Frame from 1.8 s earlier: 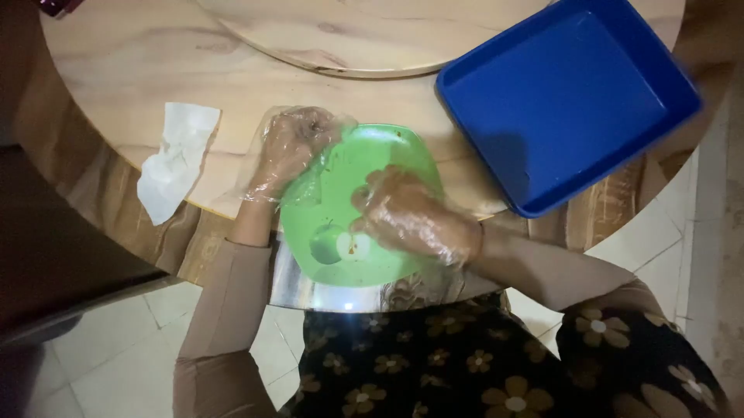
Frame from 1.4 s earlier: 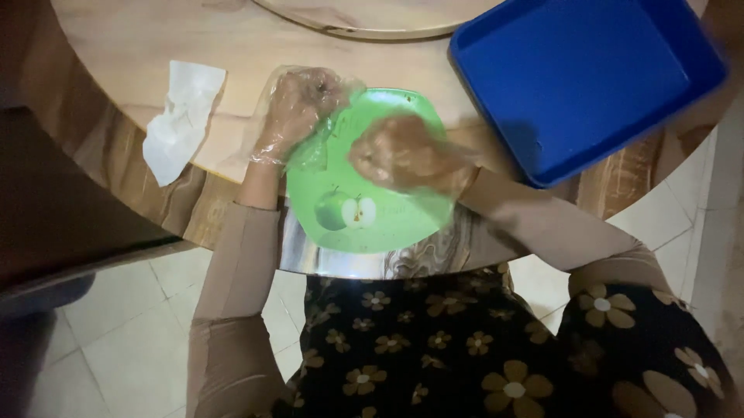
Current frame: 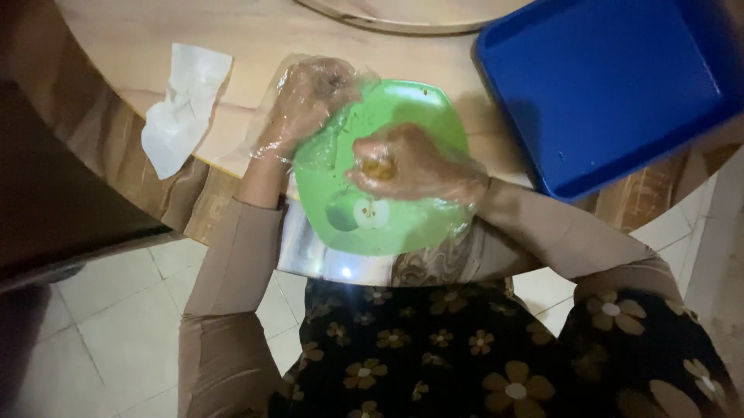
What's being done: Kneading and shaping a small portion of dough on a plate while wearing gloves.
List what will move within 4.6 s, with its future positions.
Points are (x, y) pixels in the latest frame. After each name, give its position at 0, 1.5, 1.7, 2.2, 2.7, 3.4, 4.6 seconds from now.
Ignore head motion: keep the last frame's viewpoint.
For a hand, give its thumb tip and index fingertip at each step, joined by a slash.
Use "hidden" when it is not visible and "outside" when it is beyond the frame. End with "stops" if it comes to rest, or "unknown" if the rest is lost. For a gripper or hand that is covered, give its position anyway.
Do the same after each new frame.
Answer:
yellow-brown dough: (378, 168) (406, 158) (409, 175) (397, 175) (385, 175) hidden (368, 193)
right hand: (348, 176)/(376, 180) (375, 165)/(384, 165) (370, 196)/(370, 174) (358, 206)/(376, 176) (362, 173)/(383, 171) (357, 194)/(363, 179) (349, 185)/(359, 179)

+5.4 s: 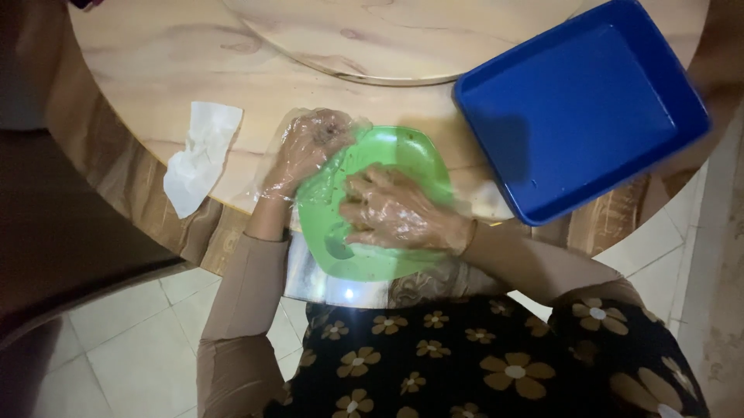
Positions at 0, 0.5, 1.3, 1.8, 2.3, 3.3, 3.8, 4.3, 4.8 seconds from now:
yellow-brown dough: (368, 212) (372, 204) (372, 209) (372, 211) (384, 198) (364, 220) (364, 204) stops
right hand: (347, 239)/(359, 212) (351, 206)/(365, 203) (372, 210)/(364, 214) (349, 206)/(361, 208) (354, 197)/(378, 204) (348, 221)/(363, 207) (340, 220)/(361, 198) (351, 245)/(347, 221) (347, 218)/(352, 207)

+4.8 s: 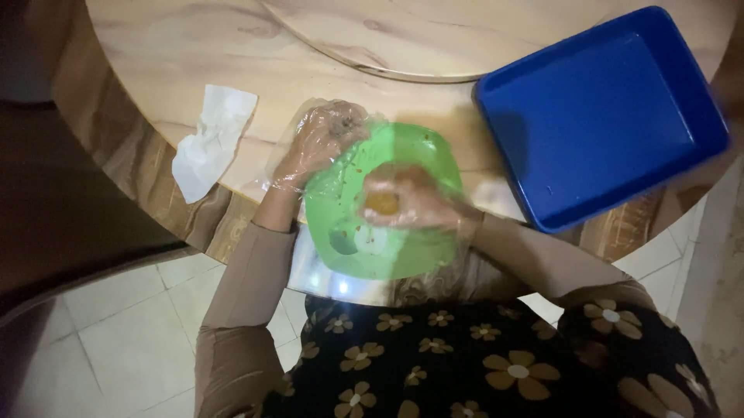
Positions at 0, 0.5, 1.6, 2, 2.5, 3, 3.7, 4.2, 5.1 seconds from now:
yellow-brown dough: (381, 203) (389, 189) (374, 195) (390, 202) hidden hidden hidden hidden (370, 192)
right hand: (361, 214)/(367, 202) (382, 194)/(381, 185) (356, 191)/(376, 200) (360, 201)/(381, 202) (358, 226)/(381, 215) (353, 192)/(375, 198) (362, 237)/(355, 207) (359, 193)/(363, 184) (348, 229)/(344, 167)

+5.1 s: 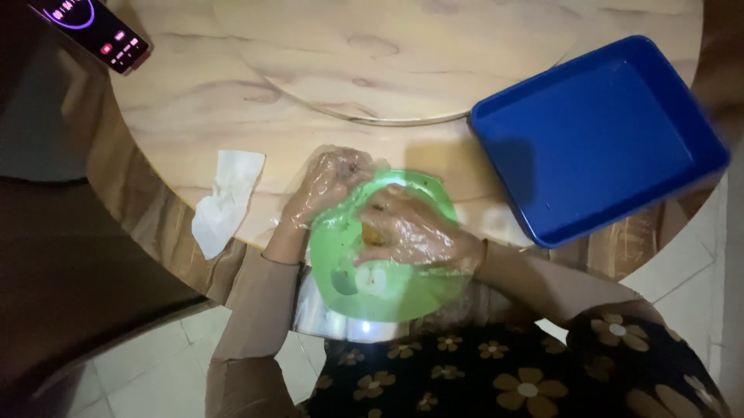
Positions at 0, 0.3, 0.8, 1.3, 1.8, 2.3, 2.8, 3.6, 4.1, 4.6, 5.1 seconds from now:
yellow-brown dough: (373, 235) (381, 235) (393, 235) hidden hidden hidden (393, 208) (379, 235) (401, 221) (390, 224) (382, 226)
green plate with apple print: (388, 245) (388, 245) (388, 245) (422, 214) (409, 226) (408, 219) (407, 226) stops
left hand: (374, 176)/(372, 170) (374, 172)/(376, 169) (368, 173)/(369, 174) (359, 170)/(360, 172) (357, 165)/(362, 157) (358, 165)/(364, 164) (358, 180)/(369, 166) (364, 173)/(370, 167) (363, 170)/(371, 166) (364, 170)/(367, 167) (364, 177)/(370, 166)
right hand: (356, 271)/(347, 214) (357, 284)/(364, 248) (375, 240)/(364, 229) (383, 228)/(380, 217) (395, 223)/(411, 221) (360, 230)/(369, 236) (369, 219)/(371, 205) (367, 250)/(346, 219) (370, 239)/(389, 223) (374, 261)/(385, 237) (366, 237)/(370, 223)

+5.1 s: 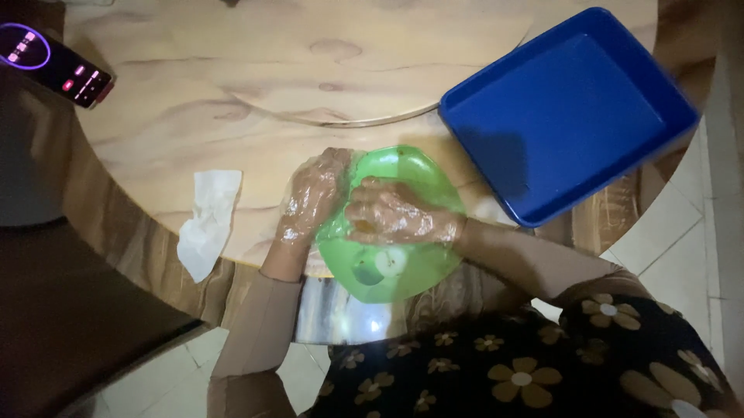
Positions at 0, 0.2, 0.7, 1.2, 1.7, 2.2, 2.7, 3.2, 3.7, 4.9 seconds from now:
yellow-brown dough: (364, 225) (366, 216) (372, 237) (371, 231) (370, 226) (368, 254) (375, 219) hidden hidden hidden
right hand: (349, 238)/(352, 224) (351, 221)/(352, 214) (364, 253)/(361, 232) (353, 247)/(360, 236) (343, 242)/(359, 231) (354, 265)/(347, 242) (355, 231)/(354, 222) (368, 231)/(367, 221) (343, 254)/(355, 235) (359, 254)/(352, 257)

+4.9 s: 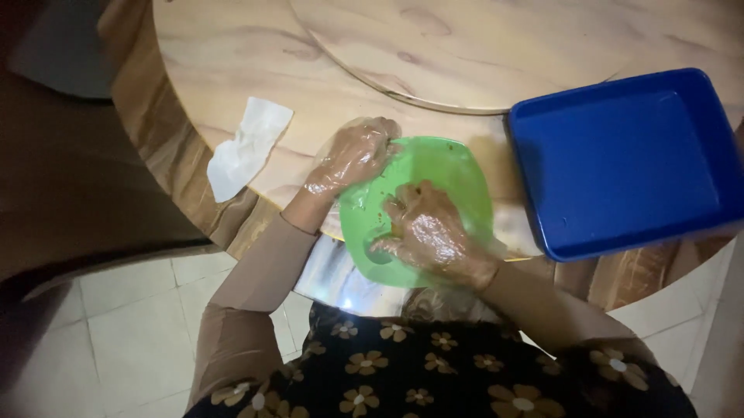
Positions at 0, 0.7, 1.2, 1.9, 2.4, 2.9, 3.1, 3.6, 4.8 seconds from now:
yellow-brown dough: hidden (424, 204) hidden hidden (393, 219) (389, 227) (424, 193) hidden hidden
left hand: (397, 145)/(396, 139) (397, 148)/(395, 139) (400, 150)/(397, 142) (403, 148)/(392, 153) (399, 148)/(390, 149) (401, 148)/(394, 149) (398, 147)/(392, 145) (398, 147)/(393, 144) (365, 219)/(372, 160)
right hand: (395, 221)/(383, 223) (390, 188)/(419, 206) (390, 229)/(389, 218) (381, 207)/(393, 209) (385, 231)/(379, 192) (377, 233)/(384, 215) (401, 205)/(396, 200) (402, 214)/(403, 210) (399, 214)/(408, 215)

